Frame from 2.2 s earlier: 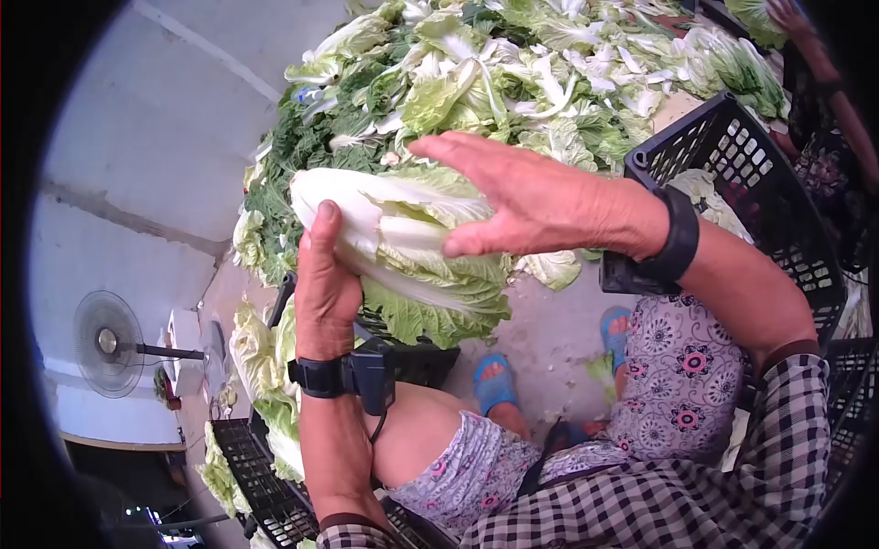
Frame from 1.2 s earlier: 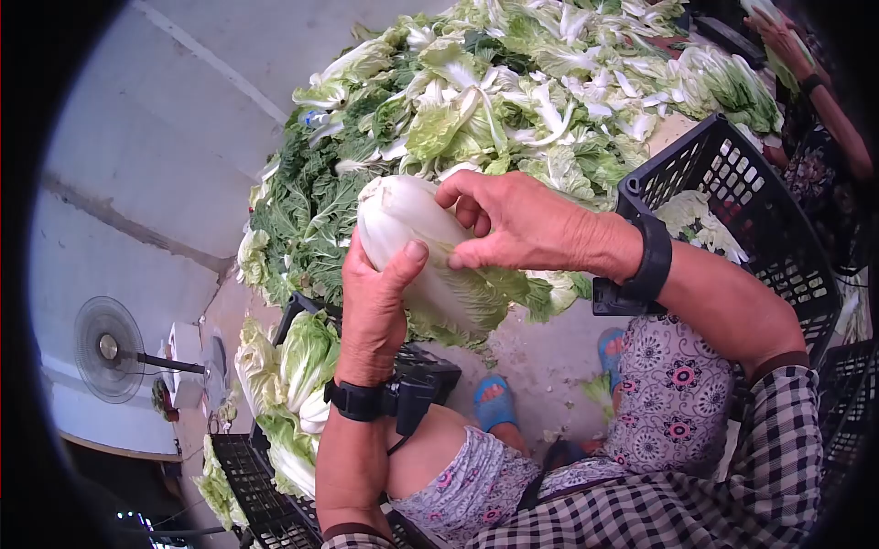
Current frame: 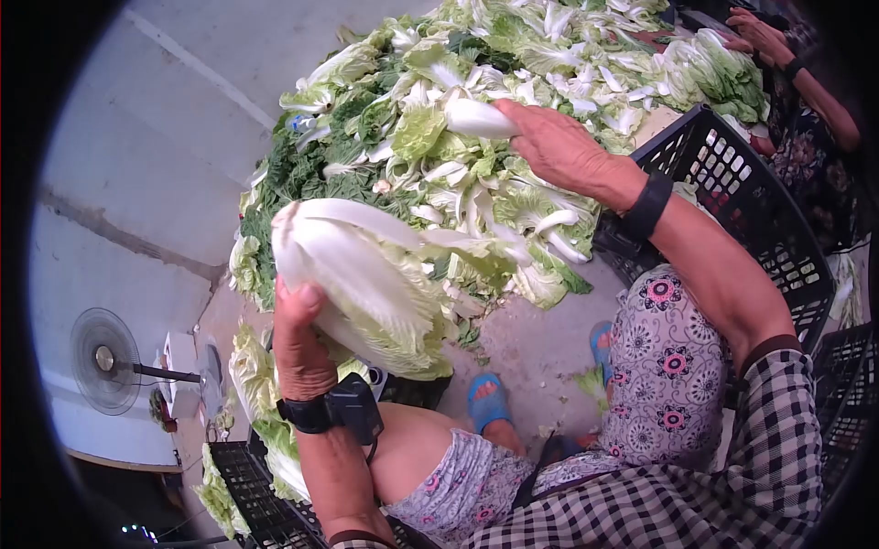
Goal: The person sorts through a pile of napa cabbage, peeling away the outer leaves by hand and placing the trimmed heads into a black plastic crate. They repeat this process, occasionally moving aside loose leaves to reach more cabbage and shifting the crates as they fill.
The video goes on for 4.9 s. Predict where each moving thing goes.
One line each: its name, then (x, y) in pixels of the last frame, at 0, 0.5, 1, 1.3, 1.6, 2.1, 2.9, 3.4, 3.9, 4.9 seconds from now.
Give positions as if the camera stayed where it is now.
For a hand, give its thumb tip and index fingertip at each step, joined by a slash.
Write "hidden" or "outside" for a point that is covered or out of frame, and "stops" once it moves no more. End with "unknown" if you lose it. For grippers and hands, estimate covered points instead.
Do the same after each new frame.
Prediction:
napa cabbage with pale green leaves: (360, 281) (404, 253) (735, 115) (759, 236) (722, 235) (751, 15) stops
large yellowish napa cabbage: (251, 364) hidden hidden hidden hidden hidden (260, 374) (250, 383) (261, 369) (243, 373)
left hand: (315, 288)/(314, 221) (275, 252)/(309, 208) (367, 235)/(382, 202) (420, 230)/(431, 207) (423, 233)/(428, 215) (239, 317)/(237, 303) (261, 413)/(254, 407) (262, 423)/(252, 418) (244, 426)/(226, 406) (258, 439)/(235, 417)
right hand: (505, 141)/(496, 101) (421, 323)/(371, 209) (809, 81)/(746, 13) (767, 233)/(762, 200) (720, 228)/(723, 202) (681, 186)/(678, 160) (583, 221)/(585, 186) (592, 224)/(584, 201) (629, 233)/(614, 210) (625, 234)/(612, 209)

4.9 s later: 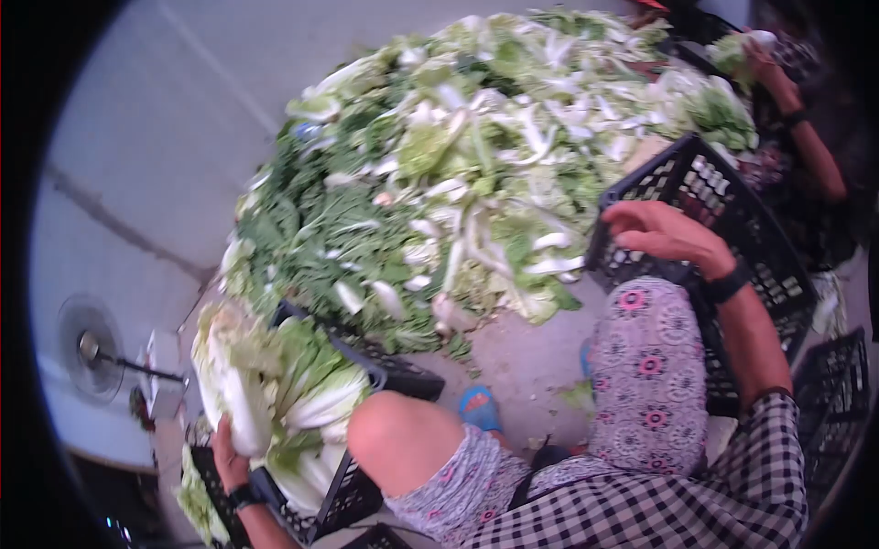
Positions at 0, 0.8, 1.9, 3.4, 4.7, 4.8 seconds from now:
large yellowish napa cabbage: (231, 373) (508, 137) (426, 229) (729, 241) hidden hidden
left hand: (244, 442)/(221, 417) (328, 205)/(448, 217) (362, 238)/(359, 205) (419, 218)/(434, 215) (281, 397)/(262, 396) (279, 402)/(273, 401)
right hand: (623, 243)/(610, 223) (500, 246)/(458, 125) (505, 251)/(466, 160) (737, 255)/(734, 228) (622, 233)/(615, 203) (625, 237)/(617, 207)

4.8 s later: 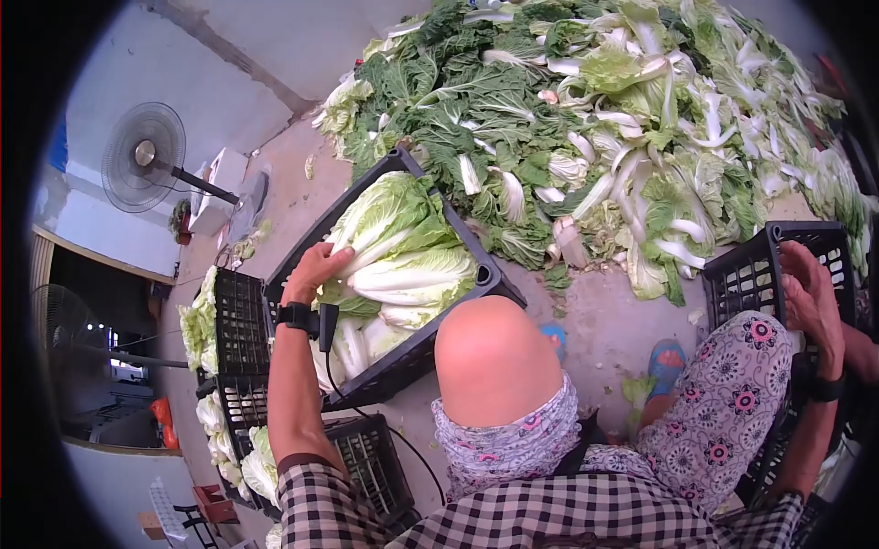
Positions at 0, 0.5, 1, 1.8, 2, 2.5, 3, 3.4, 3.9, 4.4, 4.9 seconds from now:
slender green napa cabbage: (385, 220) (433, 138) (767, 250) (777, 238) (790, 229) (782, 239) (785, 239) (867, 300) (806, 324) (785, 321) (785, 321)
long green leaf with white stalk: hidden hidden hidden hidden hidden (660, 266) (569, 222) (438, 180) (565, 213) stops
left hand: (353, 256)/(342, 251) (370, 149)/(348, 117) (799, 290)/(817, 154) (753, 199)/(728, 154) (777, 232)/(745, 178) (765, 257)/(774, 220) (708, 181)/(728, 176) (506, 94)/(521, 83) (520, 173)/(515, 159) (348, 270)/(347, 265) (349, 293)/(341, 255)
right hand: (786, 280)/(787, 248) (796, 270)/(808, 208) (792, 304)/(799, 223) (831, 253)/(811, 173) (834, 249)/(817, 175) (815, 276)/(808, 169) (814, 255)/(810, 192) unknown

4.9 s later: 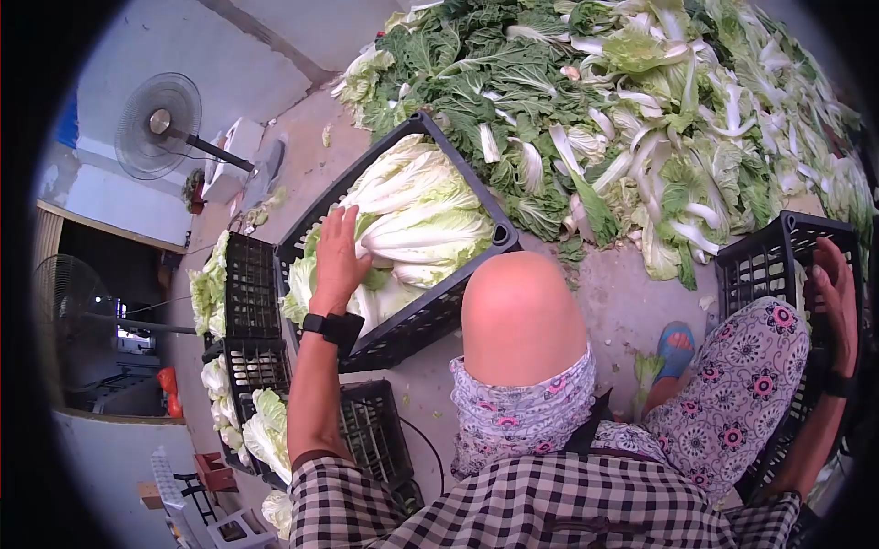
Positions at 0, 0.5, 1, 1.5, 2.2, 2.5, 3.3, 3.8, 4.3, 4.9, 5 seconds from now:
slender pale napa cabbage: (423, 231) (400, 161) (782, 219) (872, 318) (820, 318) stops
leafy napa cabbage: hidden hidden hidden hidden hidden hidden hidden hidden (555, 71) (820, 254) (833, 217)
left hand: (363, 251)/(358, 213) (344, 178)/(327, 158) (856, 310)/(810, 123) (632, 274)/(613, 243) (448, 249)/(442, 222) (401, 256)/(394, 229) (422, 280)/(391, 241) (427, 244)/(407, 226) (444, 78)/(399, 18) (791, 263)/(843, 183) (831, 255)/(789, 96)
right hand: (820, 267)/(824, 242) (820, 272)/(823, 243) (803, 316)/(847, 212) unknown

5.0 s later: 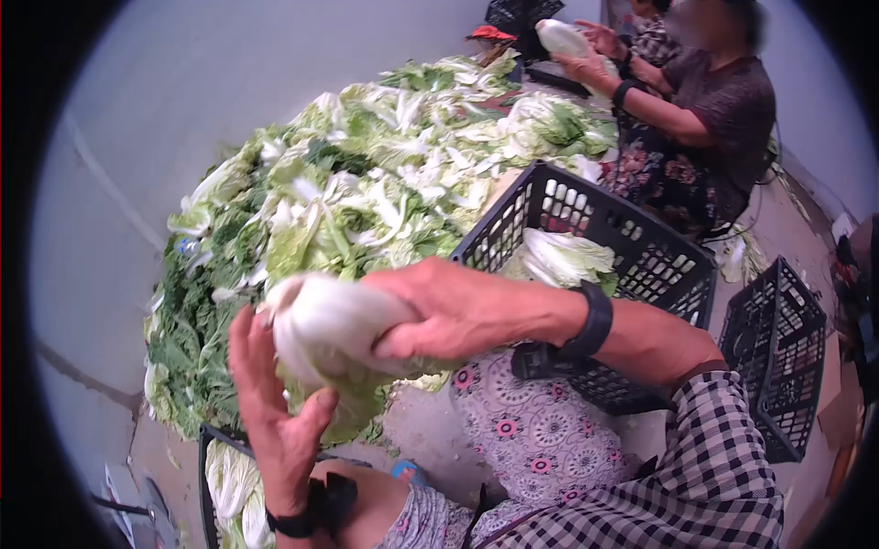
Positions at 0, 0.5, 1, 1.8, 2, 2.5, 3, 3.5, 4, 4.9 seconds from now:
leafy napa cabbage: (343, 336) (371, 309) (345, 341) (346, 397) (376, 399) (353, 388) (350, 389) (281, 399) (274, 432) (608, 270)
cabbage leaf with white stalk: hidden hidden hidden hidden (383, 356) (351, 339) (370, 346) hidden hidden hidden
left hand: (340, 386)/(254, 310) (325, 365)/(304, 317) (291, 340)/(269, 303) (281, 375)/(266, 325) (307, 375)/(305, 316) (332, 397)/(292, 327) (332, 397)/(296, 338) (241, 404)/(211, 361) (203, 440)/(213, 370) (291, 398)/(298, 361)
right hand: (389, 354)/(362, 322) (372, 287)/(355, 241) (410, 357)/(370, 289) (387, 362)/(365, 323) (380, 379)/(368, 337) (394, 337)/(368, 319) (399, 357)/(387, 329) (364, 344)/(343, 250) (347, 465)/(267, 336) (621, 277)/(614, 234)

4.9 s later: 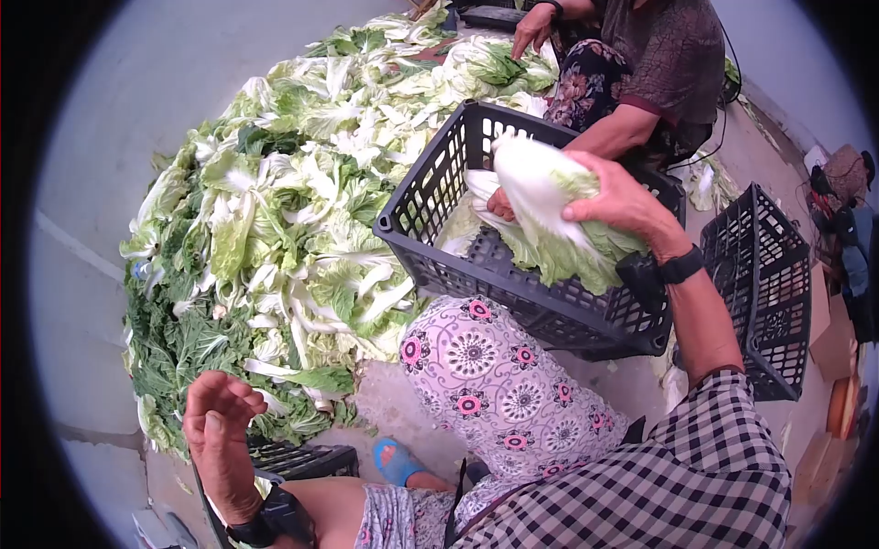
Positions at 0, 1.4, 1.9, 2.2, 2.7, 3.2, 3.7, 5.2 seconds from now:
leafy napa cabbage: (556, 209) (494, 241) stops
plump white napa cabbage: hidden hidden (222, 489) (222, 489) (226, 491) (209, 493) (337, 438) (485, 212)
black plastic crate: (275, 487) (275, 487) (275, 487) (275, 487) (275, 487) (275, 487) (275, 487) (274, 507)
left hand: (211, 415)/(219, 372) (168, 433)/(172, 414) (196, 519)/(195, 506) (213, 537)/(211, 534) (231, 511)/(224, 520) (201, 524)/(188, 518) (317, 545)/(195, 437) (292, 522)/(292, 518)
right hand: (567, 215)/(554, 167) (593, 340)/(561, 293) (590, 336)/(559, 307) (573, 334)/(563, 316) (564, 326)/(560, 310) (559, 334)/(555, 271) (402, 434)/(335, 335) (501, 188)/(511, 170)

